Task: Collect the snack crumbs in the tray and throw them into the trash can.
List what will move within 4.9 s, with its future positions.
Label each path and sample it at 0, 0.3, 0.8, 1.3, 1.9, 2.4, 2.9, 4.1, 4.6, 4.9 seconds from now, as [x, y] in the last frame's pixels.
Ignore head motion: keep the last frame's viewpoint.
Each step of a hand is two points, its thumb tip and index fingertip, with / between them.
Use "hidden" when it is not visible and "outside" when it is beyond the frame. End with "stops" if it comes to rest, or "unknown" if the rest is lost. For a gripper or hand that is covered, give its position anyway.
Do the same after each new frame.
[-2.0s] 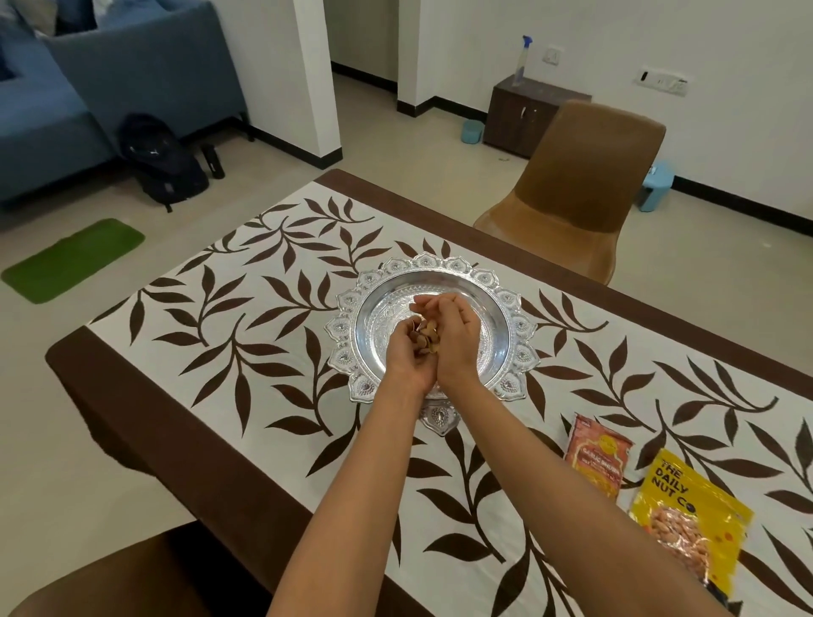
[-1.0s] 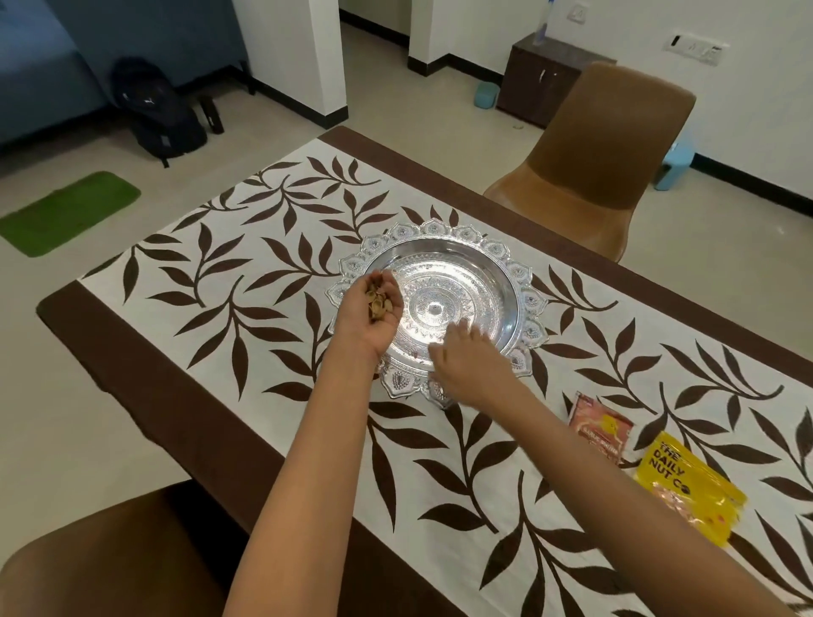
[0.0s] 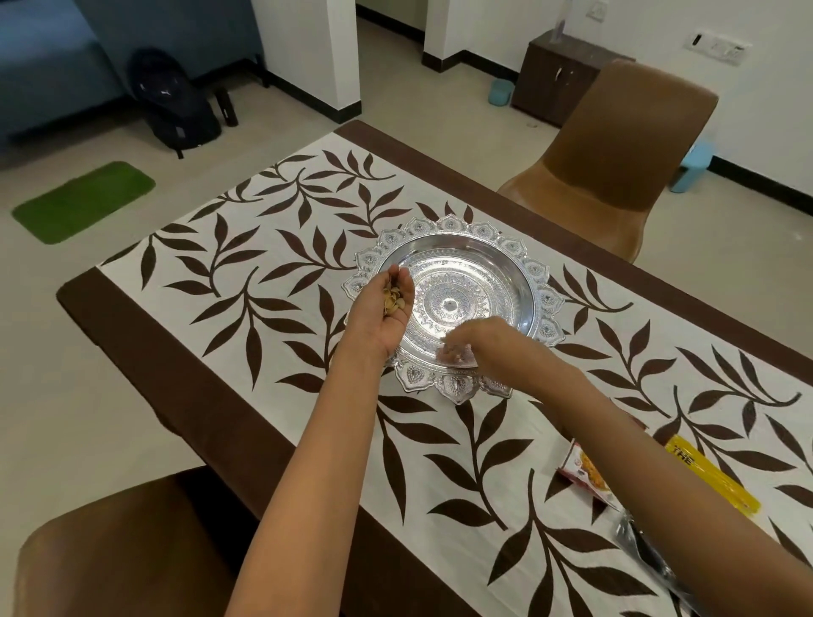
handful of brown snack crumbs: [394, 300] [396, 299] [397, 301] [402, 302] [636, 460] outside outside outside outside hidden
left hand: [392, 270]/[401, 270] [395, 271]/[404, 272] [396, 270]/[403, 271] [399, 274]/[406, 273] [686, 459]/[698, 465] outside outside unknown
right hand: [481, 349]/[443, 337] [464, 358]/[445, 351] [458, 375]/[441, 364] [472, 354]/[461, 363] [729, 534]/[759, 535] outside outside unknown

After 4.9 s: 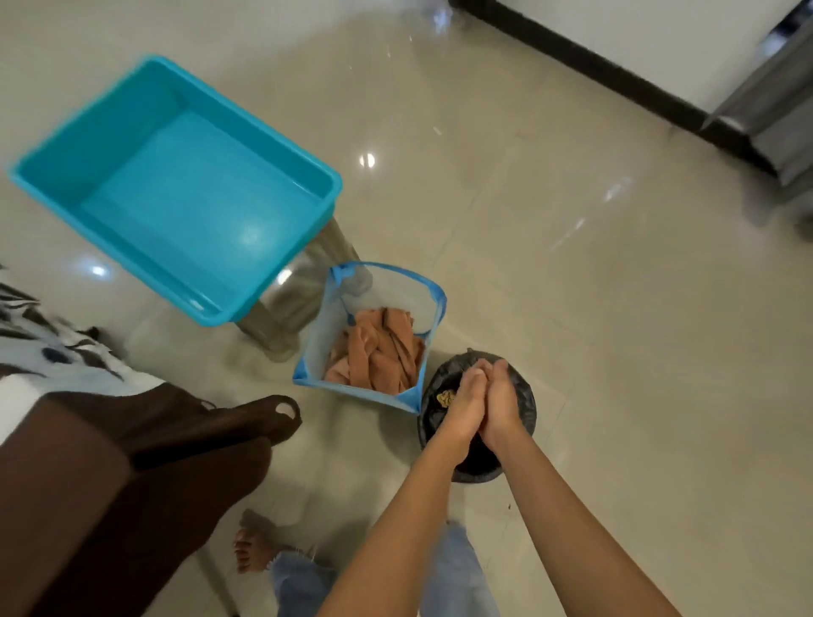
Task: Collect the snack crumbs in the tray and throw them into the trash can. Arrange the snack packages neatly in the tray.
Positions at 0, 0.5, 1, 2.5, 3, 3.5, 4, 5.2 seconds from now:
left hand: [485, 365]/[485, 371] [40, 354]/[58, 326] outside unknown

